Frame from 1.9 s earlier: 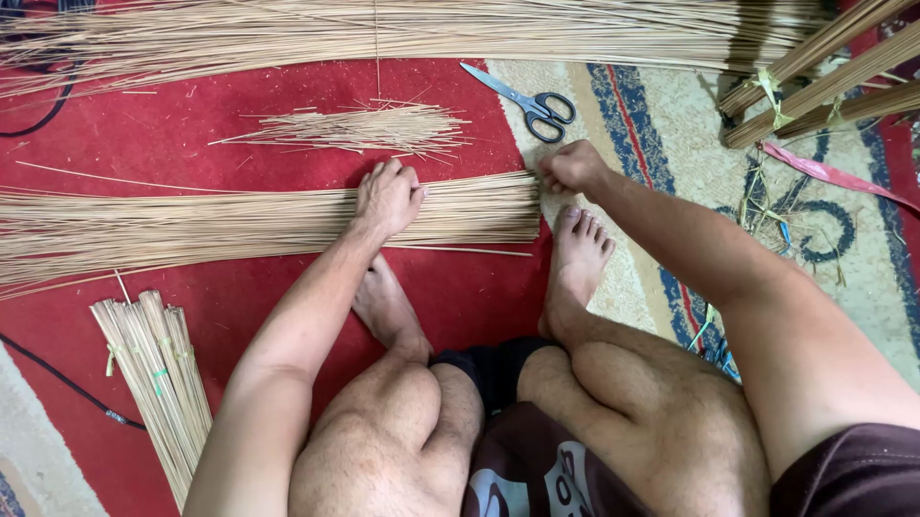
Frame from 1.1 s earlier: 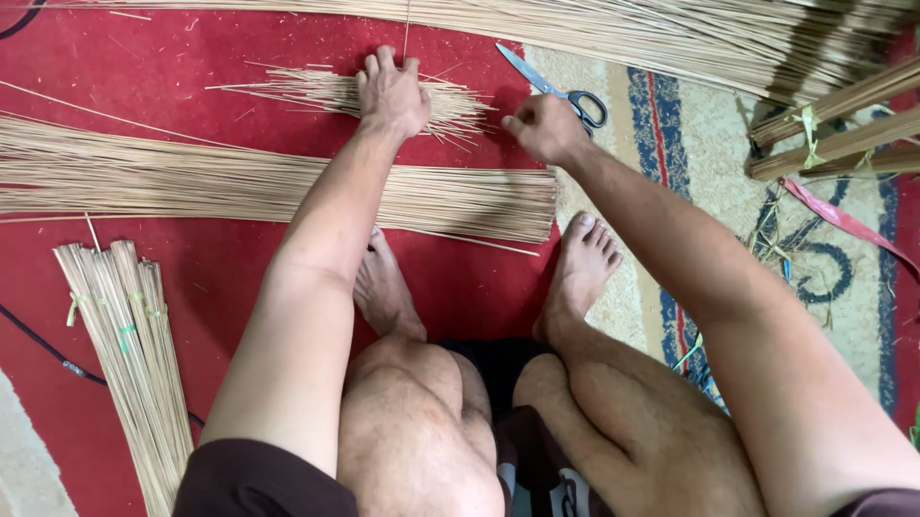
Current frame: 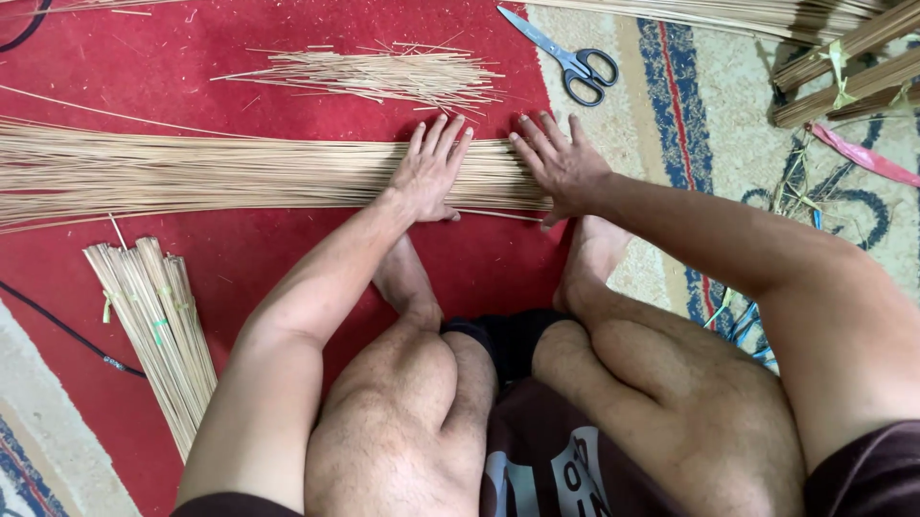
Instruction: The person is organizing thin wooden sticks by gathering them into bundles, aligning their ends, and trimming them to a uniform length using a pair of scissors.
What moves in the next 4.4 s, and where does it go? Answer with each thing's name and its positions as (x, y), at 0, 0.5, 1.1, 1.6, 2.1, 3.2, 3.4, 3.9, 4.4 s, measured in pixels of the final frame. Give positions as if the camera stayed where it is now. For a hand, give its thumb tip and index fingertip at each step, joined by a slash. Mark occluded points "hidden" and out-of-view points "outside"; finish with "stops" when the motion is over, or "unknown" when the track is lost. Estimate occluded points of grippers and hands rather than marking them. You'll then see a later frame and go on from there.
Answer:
loose bundle of trimmed thin sticks: (273, 174) (283, 176) (288, 179) (280, 176) (290, 165) (290, 165) (288, 155) stops
left hand: (454, 218)/(466, 131) (448, 209)/(464, 143) (448, 202)/(460, 164) (452, 191)/(459, 161) (452, 161)/(461, 145) stops
right hand: (552, 231)/(517, 135) (558, 218)/(531, 139) (552, 204)/(537, 165) (543, 202)/(538, 162) (595, 70)/(536, 123) (661, 35)/(604, 80) (587, 64)/(545, 110) (601, 70)/(551, 108) (607, 61)/(554, 99)

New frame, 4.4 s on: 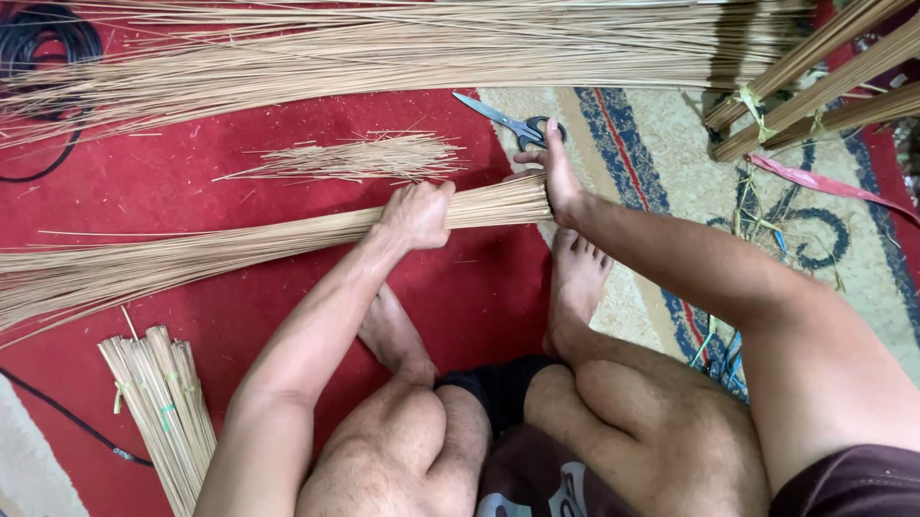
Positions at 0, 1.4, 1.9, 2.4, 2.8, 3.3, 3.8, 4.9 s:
loose bundle of trimmed thin sticks: (280, 238) (273, 255) (278, 249) (277, 249) (291, 246) (303, 246) (304, 246) (293, 250)
left hand: (438, 226)/(441, 204) (448, 254)/(451, 231) (436, 247)/(439, 221) (430, 251)/(432, 210) (435, 258)/(430, 199) stops
right hand: (557, 123)/(519, 157) (496, 254)/(489, 240) (512, 239)/(500, 210) (521, 245)/(512, 202) (568, 254)/(545, 176) (576, 242)/(550, 169) (582, 234)/(547, 168) (569, 219)/(553, 161)

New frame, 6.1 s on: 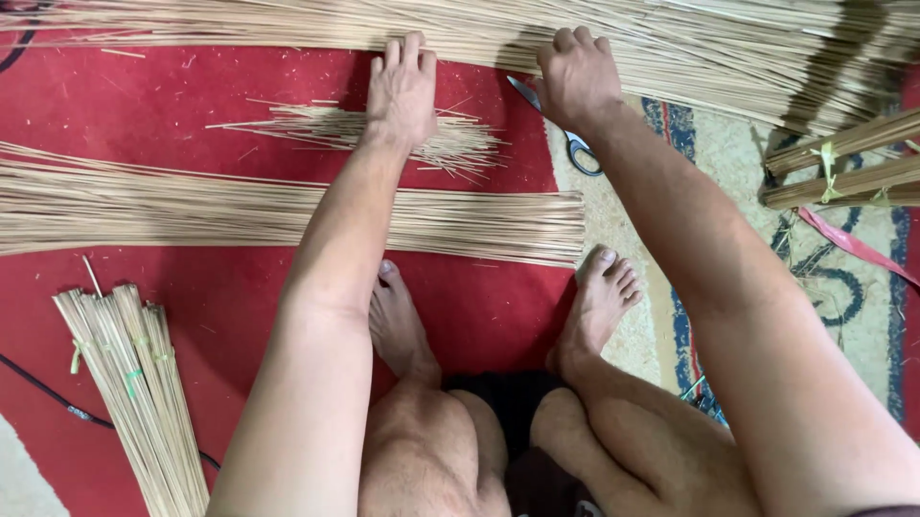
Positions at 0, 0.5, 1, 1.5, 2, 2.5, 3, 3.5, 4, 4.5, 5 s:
single long thin stick: hidden hidden hidden hidden (333, 152) (338, 146) (310, 152) (276, 176) (280, 195) stops
left hand: (412, 110)/(416, 58) (416, 54)/(427, 28) (420, 61)/(425, 38) (403, 86)/(414, 72) (471, 169)/(470, 169) (439, 159)/(434, 151) (405, 151)/(402, 149) (479, 177)/(474, 169) (453, 177)/(453, 178) (438, 199)/(438, 201) (428, 194)/(428, 192)
right hand: (547, 82)/(556, 62) (509, 68)/(514, 64) (508, 71)/(511, 58) (511, 102)/(522, 107) (499, 180)/(503, 178) (561, 165)/(568, 158) (565, 154)/(570, 148) (511, 177)/(513, 176) (540, 178)/(535, 174) (545, 210)/(547, 205) (545, 200)/(546, 195)

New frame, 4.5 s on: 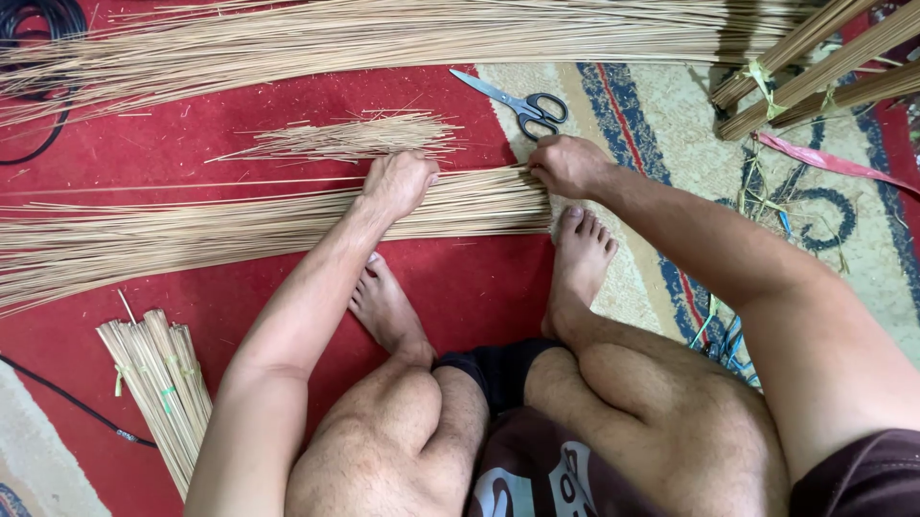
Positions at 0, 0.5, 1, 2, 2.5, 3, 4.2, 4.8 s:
pair of long thin sticks: hidden hidden hidden (277, 165) (276, 194) (284, 204) (259, 161) (277, 114)
left hand: (431, 177)/(431, 180) (424, 178)/(424, 176) (424, 178)/(422, 176) (422, 116)/(422, 124) (434, 123)/(435, 127) (433, 132)/(441, 132) (430, 146)/(448, 149) (442, 133)/(437, 134)
right hand: (535, 176)/(537, 172) (535, 168)/(536, 164) (532, 170)/(534, 165) (554, 86)/(554, 73) (557, 76)/(564, 50) (559, 68)/(560, 54) (516, 85)/(523, 77) (513, 141)/(513, 146)

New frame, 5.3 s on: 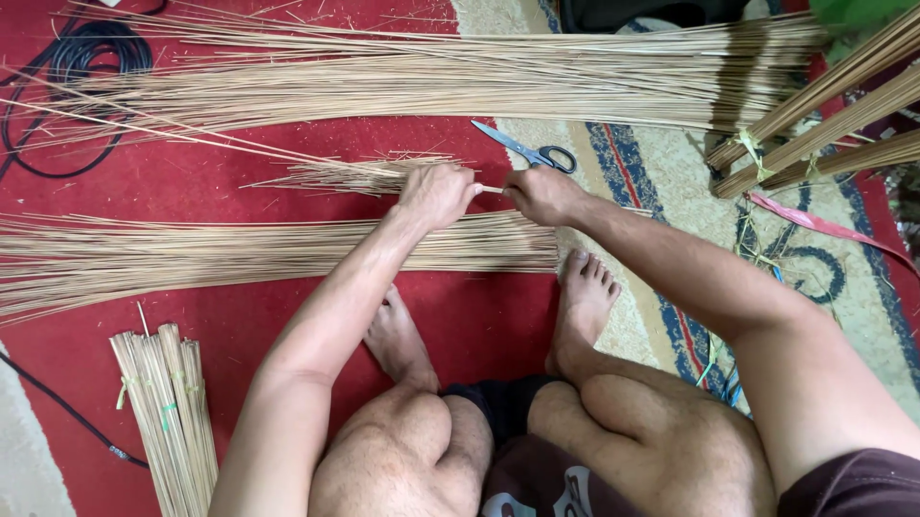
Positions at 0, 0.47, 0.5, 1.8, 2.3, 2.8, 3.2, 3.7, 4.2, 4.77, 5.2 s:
pair of long thin sticks: (331, 162) (356, 166) (355, 166) (392, 154) (414, 168) (463, 197) (497, 210) (525, 227) (540, 235) stops
left hand: (474, 189)/(464, 195) (476, 200)/(468, 207) (478, 202)/(469, 207) (467, 188)/(458, 189) (476, 200)/(475, 203) (469, 201)/(467, 204) (469, 195)/(469, 198) (464, 191)/(463, 192) (460, 180)/(458, 182) (448, 152)/(439, 135) (434, 136)/(441, 121)
right hand: (510, 195)/(512, 199) (503, 209)/(508, 214) (504, 209)/(508, 214) (513, 207)/(517, 217) (508, 216)/(509, 223) (508, 222)/(512, 229) (519, 222)/(521, 230) (521, 228)/(524, 238) (513, 216)/(513, 228) (505, 196)/(496, 203) (505, 207)/(496, 208)

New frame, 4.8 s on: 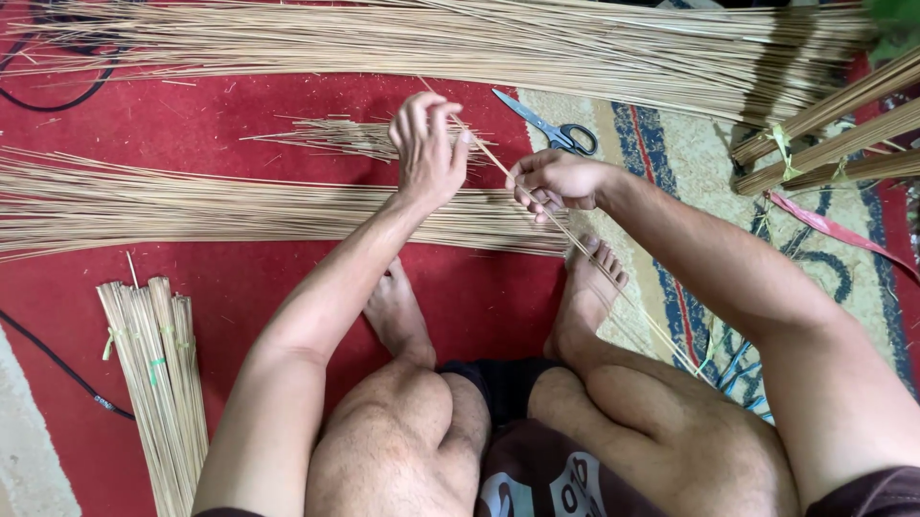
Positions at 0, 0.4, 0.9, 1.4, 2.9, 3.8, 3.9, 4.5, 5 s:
black-handled scissors: (553, 134) (553, 134) (551, 137) (550, 140) (502, 158) (498, 170) (498, 171) (567, 134) (546, 139)
pair of long thin sticks: (553, 220) (552, 222) (522, 226) (505, 228) (493, 242) (508, 275) (515, 280) (531, 263) (540, 259)
left hand: (463, 130)/(455, 112) (450, 113)/(457, 96) (433, 125)/(448, 117) (453, 147)/(469, 140) (454, 166)/(467, 163) (454, 187)/(465, 185) (454, 188)/(464, 187) (439, 160)/(451, 157) (426, 144)/(437, 138)
right hand: (519, 181)/(509, 188) (518, 193)/(509, 194) (551, 160)/(564, 152) (568, 167)/(576, 160) (506, 176)/(541, 172) (504, 189)/(539, 176) (504, 192)/(539, 180) (591, 161)/(598, 144) (582, 172)/(576, 161)

